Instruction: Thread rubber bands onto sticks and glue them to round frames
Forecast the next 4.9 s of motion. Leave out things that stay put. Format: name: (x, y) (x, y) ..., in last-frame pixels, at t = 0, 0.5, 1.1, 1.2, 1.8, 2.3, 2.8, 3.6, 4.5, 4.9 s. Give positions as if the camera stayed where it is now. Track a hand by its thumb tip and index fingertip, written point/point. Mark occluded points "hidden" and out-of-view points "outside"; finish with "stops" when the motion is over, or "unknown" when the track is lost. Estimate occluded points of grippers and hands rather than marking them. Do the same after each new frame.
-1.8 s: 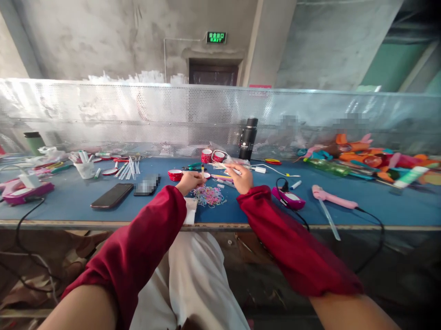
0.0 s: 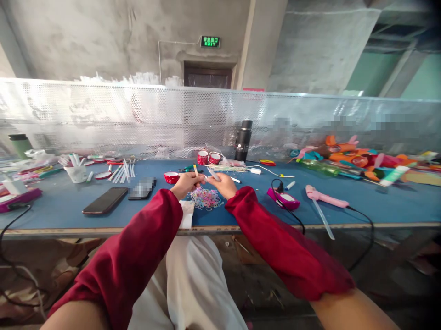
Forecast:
pale purple marker: (214, 174) (207, 178) (209, 178) (210, 178) (230, 186) (230, 190) stops
right hand: (208, 177)/(210, 181) (215, 178)/(212, 180) (212, 179)/(211, 179) (213, 179)/(211, 179) (232, 182)/(234, 183) (238, 179)/(238, 182) (246, 177)/(245, 180) (239, 181)/(238, 183) (232, 180)/(230, 180) (229, 182)/(230, 183)

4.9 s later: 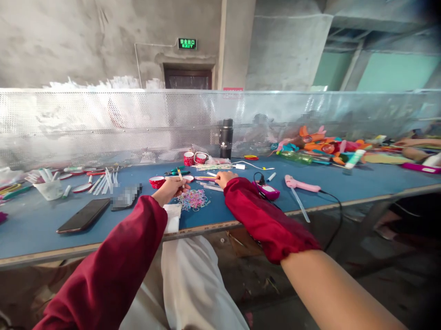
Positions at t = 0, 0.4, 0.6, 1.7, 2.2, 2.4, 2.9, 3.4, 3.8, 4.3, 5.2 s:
pink marker: (206, 179) (215, 165) (218, 164) (204, 175) (200, 178) stops
right hand: (216, 181)/(217, 181) (219, 170)/(218, 166) (223, 162)/(227, 166) (199, 171)/(203, 174) (196, 175)/(196, 179) stops

